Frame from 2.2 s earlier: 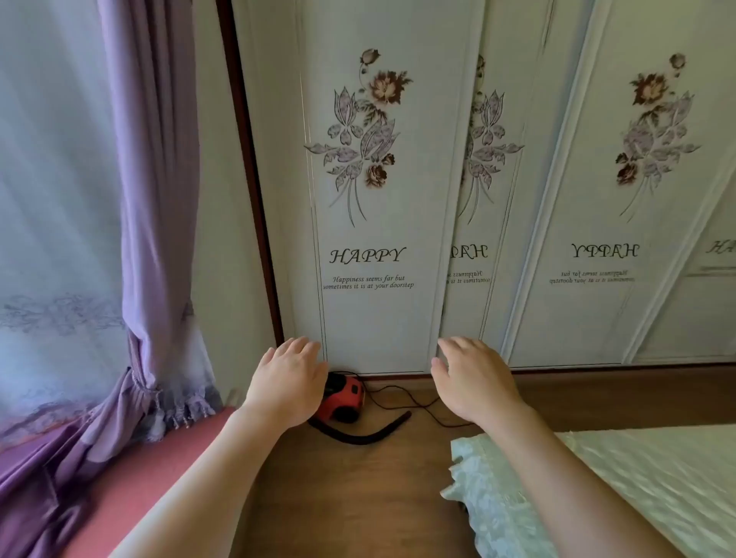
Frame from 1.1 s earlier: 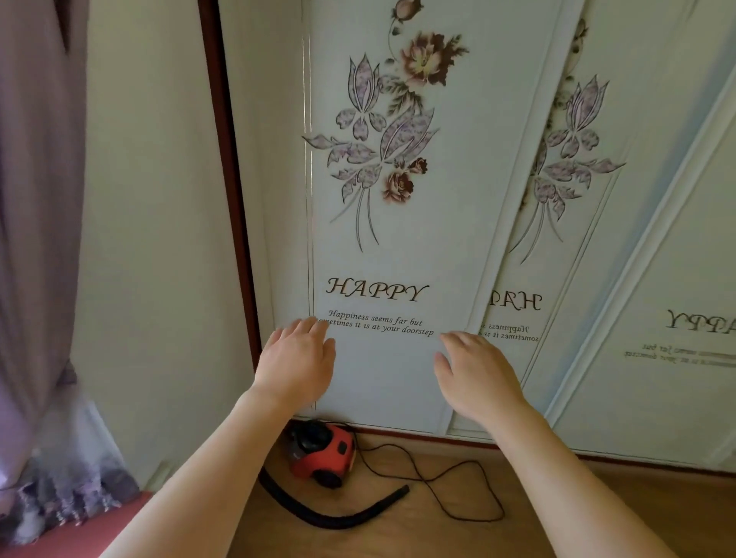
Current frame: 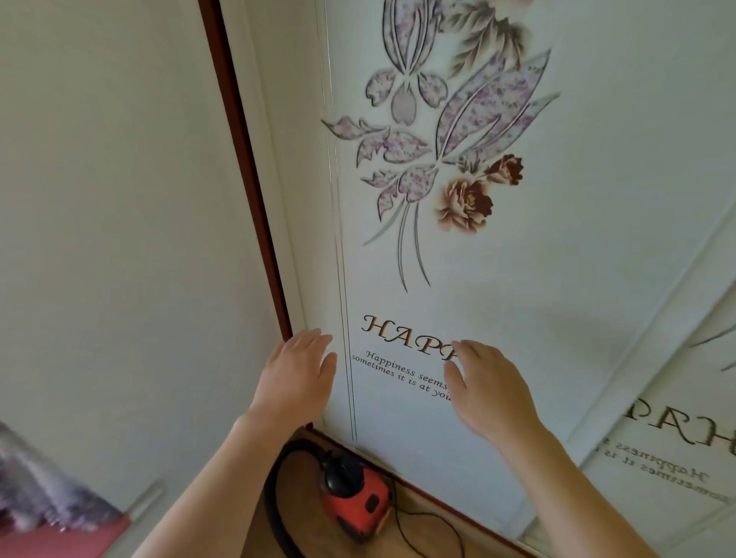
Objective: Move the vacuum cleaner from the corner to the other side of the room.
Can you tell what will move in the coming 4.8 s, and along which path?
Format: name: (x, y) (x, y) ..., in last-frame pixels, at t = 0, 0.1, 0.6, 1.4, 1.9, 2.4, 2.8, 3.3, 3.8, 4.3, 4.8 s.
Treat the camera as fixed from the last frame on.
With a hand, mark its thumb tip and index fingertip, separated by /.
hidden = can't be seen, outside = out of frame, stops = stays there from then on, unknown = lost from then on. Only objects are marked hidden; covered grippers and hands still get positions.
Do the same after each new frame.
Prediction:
black ribbed vacuum hose: (271, 489) (271, 489) (271, 489) (271, 489) (271, 489) (271, 489) (271, 489) (271, 489) (271, 516) (274, 509) (271, 496)
black power plug with cord: hidden hidden hidden hidden hidden hidden hidden (322, 449) (322, 449) (323, 449) (325, 431)
left hand: (329, 352)/(328, 344) (327, 347)/(324, 338) (292, 327)/(290, 316) (244, 365)/(232, 360) (257, 405)/(247, 404) (279, 462)/(275, 467) (285, 497)/(274, 497) (284, 512)/(267, 511) (284, 518)/(272, 524) (288, 511)/(282, 517) (286, 497)/(280, 502)
right hand: (450, 360)/(453, 345) (444, 350)/(446, 337) (376, 318)/(379, 309) (315, 331)/(315, 331) (323, 370)/(324, 371) (334, 426)/(338, 425) (342, 451)/(345, 448) (340, 462)/(345, 463) (337, 462)/(343, 472) (341, 467)/(339, 472) (344, 466)/(338, 469)

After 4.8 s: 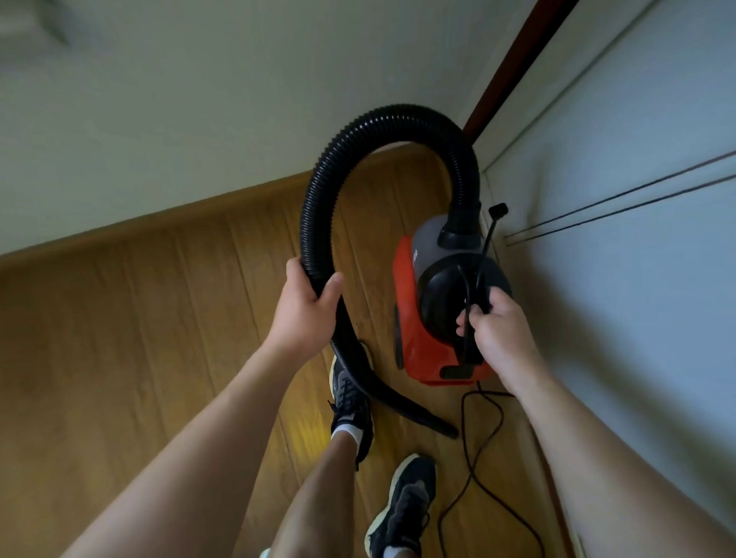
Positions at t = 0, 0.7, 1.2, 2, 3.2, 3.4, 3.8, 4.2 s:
red and black vacuum cleaner: (449, 304) (549, 476) hidden hidden hidden hidden hidden hidden

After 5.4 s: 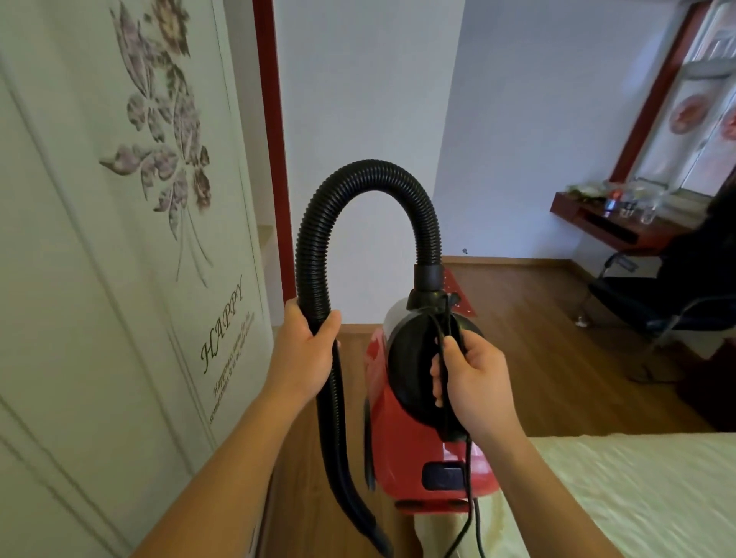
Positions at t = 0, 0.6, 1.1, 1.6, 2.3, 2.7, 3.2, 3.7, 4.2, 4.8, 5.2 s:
red and black vacuum cleaner: (428, 403) (432, 274) (404, 240) (421, 228) (483, 204) (518, 209) (542, 201) (573, 207) (580, 220) (550, 258) (541, 278)
black ribbed vacuum hose: (311, 276) (357, 206) (355, 188) (389, 181) (458, 161) (494, 170) (522, 165) (547, 173) (547, 197) (522, 246) (513, 264)
black power plug with cord: (452, 299) (443, 216) (416, 199) (437, 192) (500, 172) (534, 180) (558, 175) (583, 184) (583, 199) (549, 244) (537, 264)
left hand: (337, 310)/(330, 308) (371, 225)/(367, 223) (365, 200)/(360, 201) (395, 191)/(391, 192) (462, 172)/(459, 173) (498, 177)/(495, 180) (525, 171)/(523, 172) (552, 179)/(549, 181) (554, 201)/(552, 204) (530, 250)/(529, 250) (520, 268)/(519, 269)
right hand: (448, 339)/(438, 361) (439, 238)/(434, 251) (414, 215)/(408, 222) (433, 205)/(427, 211) (496, 184)/(490, 190) (529, 190)/(524, 195) (555, 182)/(549, 188) (580, 193)/(576, 196) (584, 207)/(581, 210) (552, 250)/(551, 250) (540, 270)/(540, 270)

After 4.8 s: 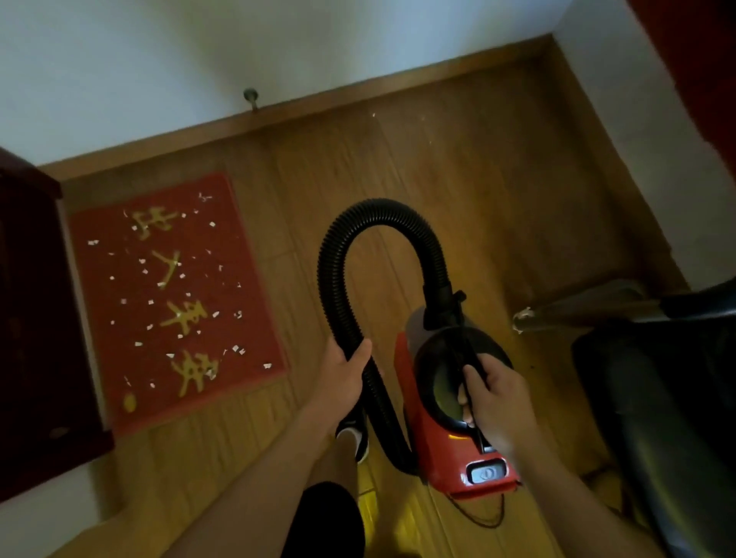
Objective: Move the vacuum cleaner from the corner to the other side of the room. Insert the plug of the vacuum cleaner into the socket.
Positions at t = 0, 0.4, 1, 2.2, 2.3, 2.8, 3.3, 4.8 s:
red and black vacuum cleaner: (453, 397) (435, 338) (404, 318) stops
black ribbed vacuum hose: (335, 305) (342, 276) (332, 269) (327, 272) (327, 272) (327, 273) (325, 274) (330, 304)
black power plug with cord: (459, 297) (427, 263) (399, 256) (396, 259) (397, 258) (397, 259) (396, 246) (514, 283)
left hand: (367, 341)/(364, 344) (364, 303)/(362, 305) (351, 289)/(349, 286) (345, 293)/(342, 291) (344, 293)/(342, 291) (345, 292)/(341, 289) (342, 295)/(338, 293) (484, 358)/(495, 357)
right hand: (467, 366)/(459, 383) (431, 307)/(428, 318) (403, 294)/(399, 301) (397, 273)/(399, 291) (396, 270)/(400, 288) (391, 263)/(399, 275) (402, 265)/(400, 269) (496, 324)/(497, 328)

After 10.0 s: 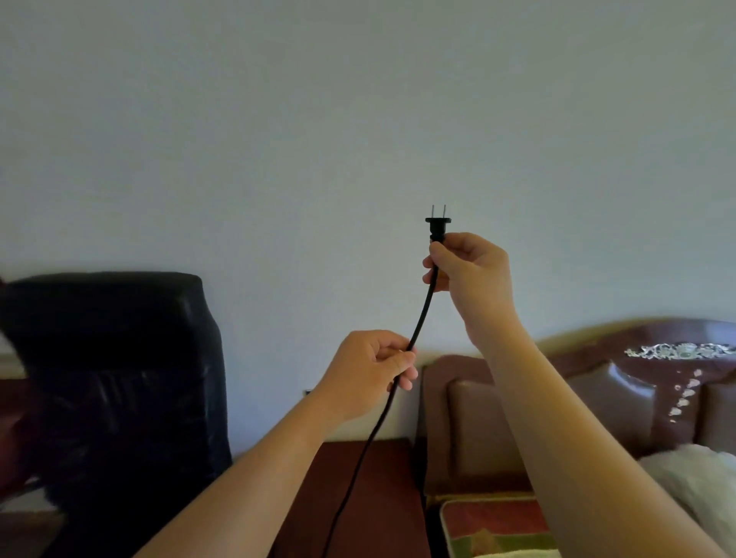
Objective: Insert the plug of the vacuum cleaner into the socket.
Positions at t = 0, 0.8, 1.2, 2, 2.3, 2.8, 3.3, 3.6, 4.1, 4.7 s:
black power plug with cord: (438, 225) (319, 252) (315, 298) (326, 382) (326, 399) stops
left hand: (406, 354)/(417, 356) (313, 340)/(318, 337) (306, 367)/(309, 367) (315, 435)/(318, 440) (313, 451)/(317, 452) (317, 449)/(320, 452) (317, 446)/(320, 446) (316, 444)/(319, 448) (317, 439)/(319, 443) (316, 439)/(319, 440)
right hand: (436, 249)/(431, 245) (320, 262)/(316, 265) (315, 305)/(311, 307) (325, 388)/(324, 389) (325, 405)/(323, 407) (329, 407)/(326, 409) stops

